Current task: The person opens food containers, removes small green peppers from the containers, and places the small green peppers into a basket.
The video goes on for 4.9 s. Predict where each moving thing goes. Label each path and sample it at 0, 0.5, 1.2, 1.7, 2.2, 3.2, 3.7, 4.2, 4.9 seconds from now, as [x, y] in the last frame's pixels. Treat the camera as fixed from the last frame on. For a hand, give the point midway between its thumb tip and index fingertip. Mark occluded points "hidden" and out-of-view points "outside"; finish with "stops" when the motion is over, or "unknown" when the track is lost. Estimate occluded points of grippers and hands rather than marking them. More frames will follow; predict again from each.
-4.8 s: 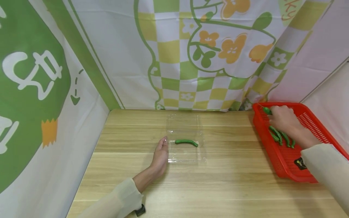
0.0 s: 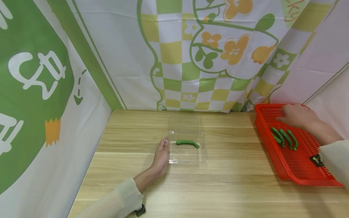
right hand: [274, 120] [257, 118] [235, 120] [222, 123] [211, 127] [191, 139] [185, 141] [182, 143] [180, 143]

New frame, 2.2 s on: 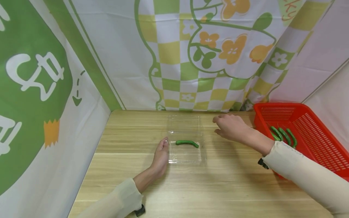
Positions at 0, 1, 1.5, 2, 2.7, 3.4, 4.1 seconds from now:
small green pepper: [187, 142] [187, 142] [187, 142] [187, 142] [180, 142] [179, 145] [178, 146]
right hand: [210, 127] [190, 139] [184, 141] [182, 143] [179, 143] stops

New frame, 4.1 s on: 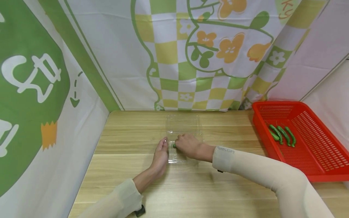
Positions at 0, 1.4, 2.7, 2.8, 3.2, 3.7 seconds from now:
small green pepper: [177, 146] [185, 136] [215, 120] [217, 119] [228, 117] hidden
right hand: [176, 145] [181, 136] [211, 123] [213, 122] [225, 120] unknown

